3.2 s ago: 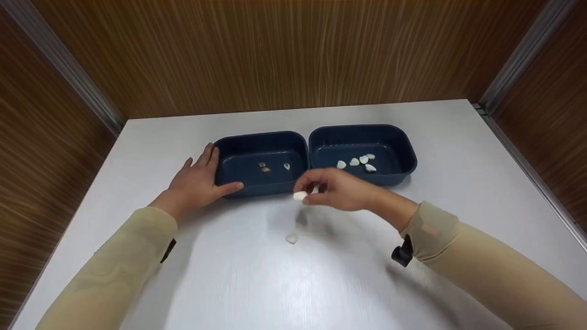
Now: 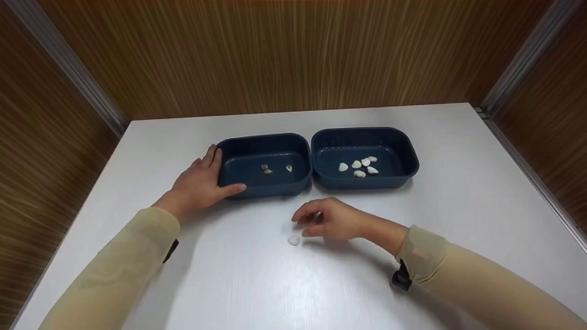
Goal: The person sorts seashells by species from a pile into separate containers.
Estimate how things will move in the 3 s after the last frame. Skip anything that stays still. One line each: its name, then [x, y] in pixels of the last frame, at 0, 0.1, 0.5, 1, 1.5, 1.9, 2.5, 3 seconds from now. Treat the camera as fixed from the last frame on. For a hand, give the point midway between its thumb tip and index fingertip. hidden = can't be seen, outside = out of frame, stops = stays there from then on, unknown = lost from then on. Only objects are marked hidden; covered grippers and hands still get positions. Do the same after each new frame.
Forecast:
white clam shell: [294, 240] [294, 240] [294, 240] [295, 240] [297, 242] [298, 241] [299, 235] [308, 202]
right hand: [303, 226] [302, 229] [301, 237] [300, 241] [302, 241] [304, 240] [304, 235] [313, 202]

